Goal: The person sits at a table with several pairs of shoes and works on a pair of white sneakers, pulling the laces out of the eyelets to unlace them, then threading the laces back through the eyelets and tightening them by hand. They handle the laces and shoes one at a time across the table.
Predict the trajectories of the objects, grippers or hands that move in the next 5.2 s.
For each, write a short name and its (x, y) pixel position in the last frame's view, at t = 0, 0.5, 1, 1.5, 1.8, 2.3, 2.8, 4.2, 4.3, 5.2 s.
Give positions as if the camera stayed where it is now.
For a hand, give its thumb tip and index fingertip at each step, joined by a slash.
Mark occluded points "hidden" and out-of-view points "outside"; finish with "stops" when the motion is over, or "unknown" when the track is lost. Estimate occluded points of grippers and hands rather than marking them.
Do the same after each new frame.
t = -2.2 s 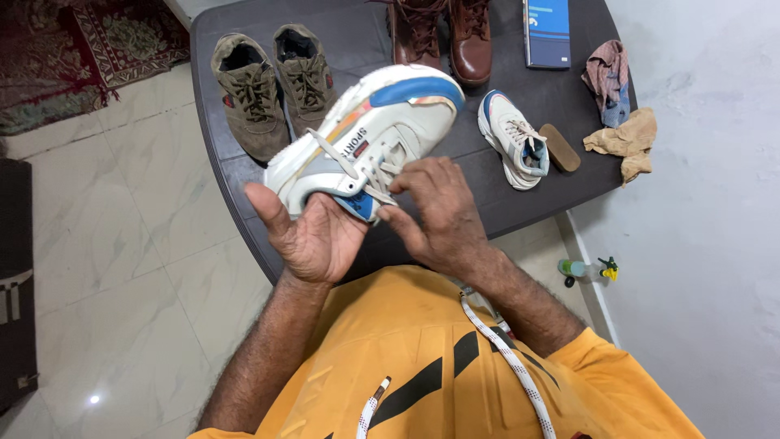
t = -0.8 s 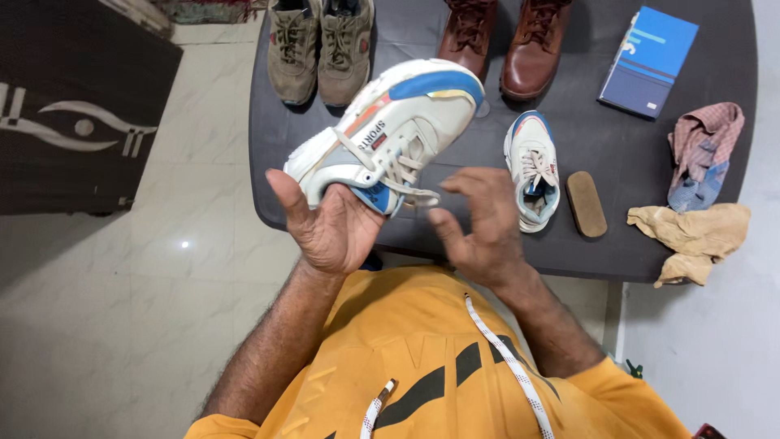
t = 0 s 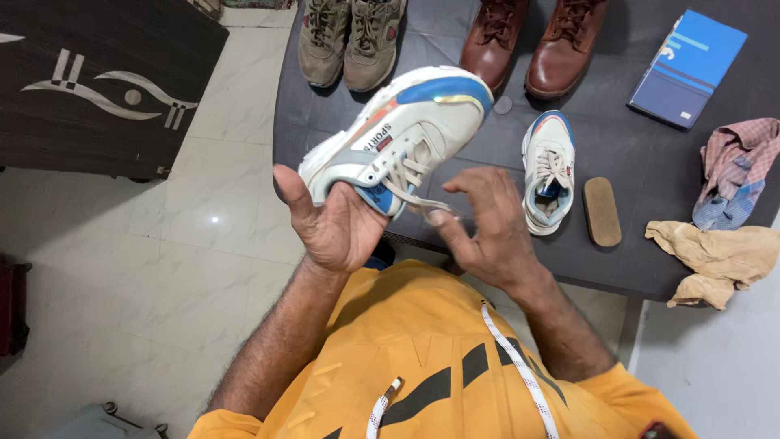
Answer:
white sneaker with blue toe trim: (397, 137) (402, 148) (419, 147) (417, 145) (411, 150) (397, 146) (390, 139) (367, 150) (369, 151) (370, 160)
white shoelace: (408, 185) (410, 181) (420, 179) (414, 179) (413, 182) (403, 203) (390, 186) (349, 187) (352, 189) (353, 170)
left hand: (271, 181)/(383, 137) (391, 202)/(400, 180) (388, 183)/(406, 171) (384, 180)/(402, 170) (384, 184)/(401, 173) (322, 165)/(368, 150) (271, 161)/(366, 139) (312, 158)/(356, 155) (314, 159)/(358, 157) (320, 165)/(359, 161)
right hand: (439, 214)/(451, 194) (409, 214)/(415, 200) (411, 217)/(416, 202) (407, 217)/(415, 203) (402, 230)/(410, 219) (437, 250)/(441, 243) (426, 217)/(433, 208) (349, 206)/(364, 199) (340, 217)/(361, 203) (345, 221)/(358, 216)

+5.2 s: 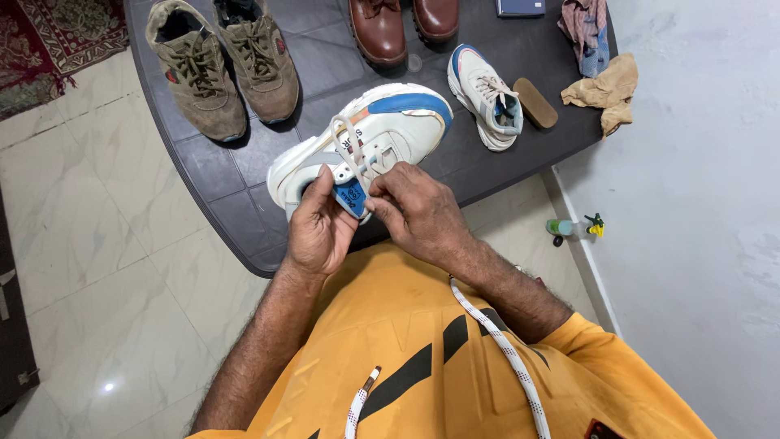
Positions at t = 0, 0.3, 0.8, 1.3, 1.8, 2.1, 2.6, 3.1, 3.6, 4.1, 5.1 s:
white sneaker with blue toe trim: (362, 144) (364, 144) (364, 150) (374, 158) (376, 144) (368, 144) (367, 145) (371, 149) (370, 163) (378, 155) (369, 156)
white shoelace: (357, 156) (358, 157) (376, 149) (385, 160) (371, 166) (368, 163) (368, 160) (373, 166) (377, 163) (383, 168) (375, 157)
left hand: (319, 168)/(348, 152) (325, 173)/(357, 161) (319, 172)/(348, 154) (316, 183)/(357, 159) (290, 187)/(353, 153) (306, 197)/(353, 168) (321, 205)/(359, 170) (303, 195)/(353, 158) (312, 198)/(363, 167) (313, 192)/(364, 163) (320, 198)/(359, 167)
right hand: (370, 206)/(380, 195) (374, 194)/(384, 192) (387, 174)/(391, 158) (402, 149)/(393, 126) (384, 198)/(392, 190) (382, 195)/(390, 190) (388, 197)/(393, 193) (386, 184)/(395, 180) (420, 127)/(415, 126) (392, 190)/(395, 189) (393, 182)/(399, 186)

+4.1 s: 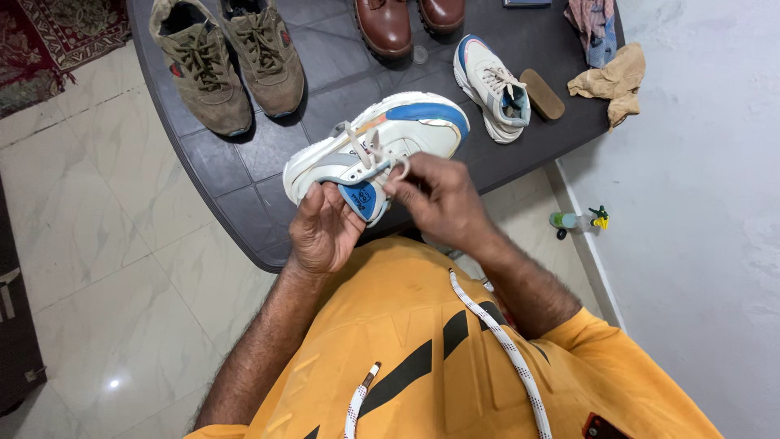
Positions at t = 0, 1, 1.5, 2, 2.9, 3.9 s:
white sneaker with blue toe trim: (375, 148) (366, 149) (370, 152) (378, 174) (394, 153) (401, 118)
white shoelace: (380, 160) (372, 149) (374, 152) (392, 133) (385, 157) (396, 125)
left hand: (309, 185)/(361, 156) (316, 192)/(357, 160) (320, 194)/(355, 163) (321, 193)/(364, 170) (326, 192)/(375, 162) (368, 172)/(381, 142)
right hand: (390, 183)/(393, 182) (391, 174)/(396, 178) (386, 180)/(393, 184) (434, 83)/(428, 97) (400, 192)/(409, 183) (422, 158)/(427, 149)

